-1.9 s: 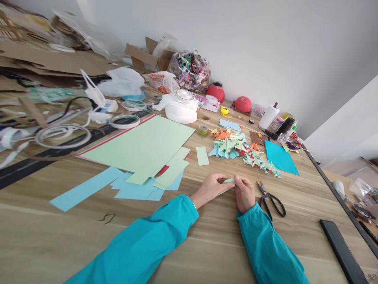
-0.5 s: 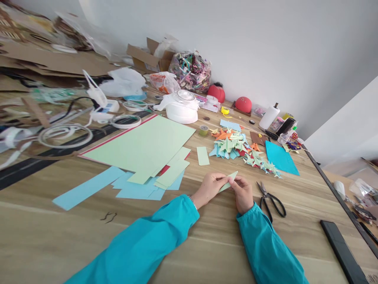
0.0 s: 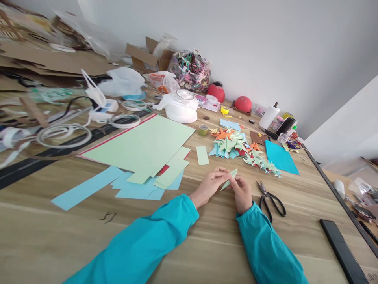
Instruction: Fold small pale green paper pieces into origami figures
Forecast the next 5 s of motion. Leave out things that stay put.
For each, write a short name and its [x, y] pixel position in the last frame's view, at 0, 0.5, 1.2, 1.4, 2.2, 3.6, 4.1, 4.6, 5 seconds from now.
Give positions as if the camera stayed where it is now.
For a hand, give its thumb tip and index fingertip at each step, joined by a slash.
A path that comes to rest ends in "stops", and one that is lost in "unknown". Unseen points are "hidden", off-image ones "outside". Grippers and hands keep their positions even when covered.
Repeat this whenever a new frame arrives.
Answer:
pale green folded paper: [230, 179] [229, 181] [220, 190] [224, 184] [228, 179] [227, 181] [228, 181] [227, 180] [230, 183]
right hand: [230, 178]/[229, 181] [231, 178]/[230, 187] [223, 186]/[226, 194] [227, 182]/[229, 191] [230, 180]/[230, 189] [231, 180]/[230, 181] [232, 180]/[233, 180] [230, 181]/[230, 181] [233, 179]/[235, 180]

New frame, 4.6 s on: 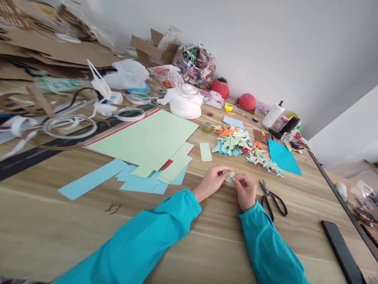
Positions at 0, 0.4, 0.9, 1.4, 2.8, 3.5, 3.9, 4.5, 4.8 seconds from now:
left hand: [232, 172]/[234, 172] [233, 176]/[237, 175] [234, 178]/[236, 174] [233, 178]/[236, 174] [236, 178]/[235, 174] [236, 180]/[236, 175] stops
right hand: [233, 178]/[233, 178] [235, 176]/[238, 178] [238, 175]/[239, 177] [237, 174]/[239, 176] [238, 174]/[239, 177] [237, 174]/[235, 186] [237, 175]/[238, 188] [243, 173]/[238, 188] [235, 176]/[238, 190]

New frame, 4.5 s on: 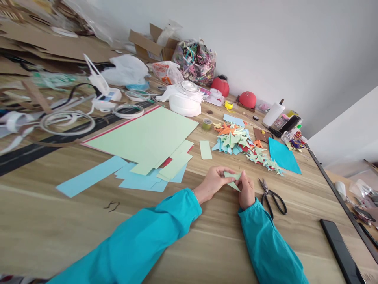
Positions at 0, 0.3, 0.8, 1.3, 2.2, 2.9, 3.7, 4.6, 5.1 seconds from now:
pale green folded paper: [234, 179] [232, 181] [233, 178] [232, 176] [232, 172] stops
left hand: [238, 179]/[236, 174] [237, 180]/[236, 176] [236, 176]/[237, 165] [238, 177]/[232, 161] [235, 178]/[238, 172] [235, 177]/[236, 168] [232, 173]/[235, 169] [233, 174]/[235, 170] [233, 178]/[238, 174]
right hand: [243, 172]/[238, 186] [235, 174]/[238, 188] [238, 173]/[237, 187] [234, 176]/[234, 191] [238, 173]/[234, 182] [235, 175]/[238, 175] [236, 174]/[235, 175] [233, 175]/[232, 183] [235, 176]/[235, 183]

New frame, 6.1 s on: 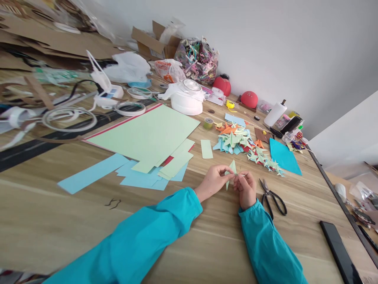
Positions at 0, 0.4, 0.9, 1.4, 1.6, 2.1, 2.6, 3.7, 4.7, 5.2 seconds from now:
pale green folded paper: [232, 173] [231, 172] [230, 171] [228, 172] [228, 174] [227, 177] [227, 180] [226, 178] [228, 181] [234, 172]
left hand: [235, 175]/[233, 174] [235, 175]/[231, 171] [235, 172]/[233, 168] [237, 174]/[232, 176] [237, 175]/[233, 176] [236, 173]/[225, 179] [237, 172]/[225, 180] [235, 168]/[229, 177] [236, 173]/[231, 182] [238, 176]/[237, 174]
right hand: [239, 174]/[239, 176] [237, 174]/[237, 181] [233, 175]/[232, 179] [231, 177]/[232, 183] [230, 178]/[231, 182] [228, 181]/[228, 186] [228, 181]/[230, 187] [230, 178]/[229, 179] [228, 181]/[233, 187] [237, 175]/[235, 181]

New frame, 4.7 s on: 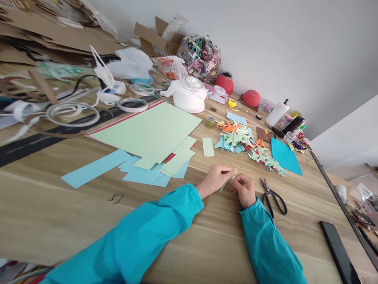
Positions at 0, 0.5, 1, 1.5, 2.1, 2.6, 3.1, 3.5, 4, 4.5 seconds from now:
pale green folded paper: [229, 179] [235, 170] [236, 174] [237, 173] [236, 172] [235, 172] [234, 172] [234, 172] [239, 168] [238, 176]
left hand: [237, 171]/[232, 181] [239, 174]/[238, 172] [239, 178]/[239, 174] [240, 177]/[239, 173] [241, 177]/[238, 174] [240, 177]/[238, 175] [239, 176]/[237, 175] [238, 169]/[237, 172] [234, 168]/[240, 168] [235, 170]/[240, 170]
right hand: [229, 179]/[234, 186] [238, 173]/[236, 179] [238, 172]/[237, 178] [240, 172]/[238, 178] [238, 173]/[234, 181] [239, 172]/[235, 183] [235, 174]/[232, 184] [237, 173]/[236, 184] [243, 170]/[239, 179] [241, 172]/[241, 176]

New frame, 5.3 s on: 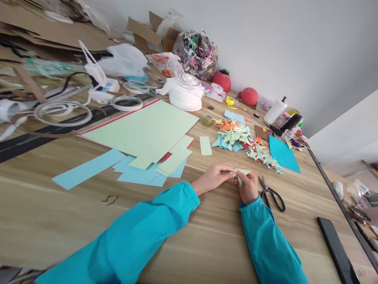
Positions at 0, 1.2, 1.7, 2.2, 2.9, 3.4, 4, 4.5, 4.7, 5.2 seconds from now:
left hand: [236, 175]/[239, 174] [235, 167]/[232, 169] [235, 169]/[231, 170] [233, 169]/[232, 171] [233, 170]/[231, 172] [234, 170]/[229, 168] [237, 172]/[232, 167] [235, 175]/[236, 170] [235, 176]/[237, 169] [237, 180]/[240, 173]
right hand: [238, 171]/[239, 173] [240, 169]/[237, 173] [239, 170]/[236, 171] [237, 171]/[236, 172] [235, 172]/[234, 173] [232, 173]/[230, 177] [235, 173]/[233, 177] [234, 175]/[233, 179] [235, 175]/[234, 178] [237, 175]/[237, 181]

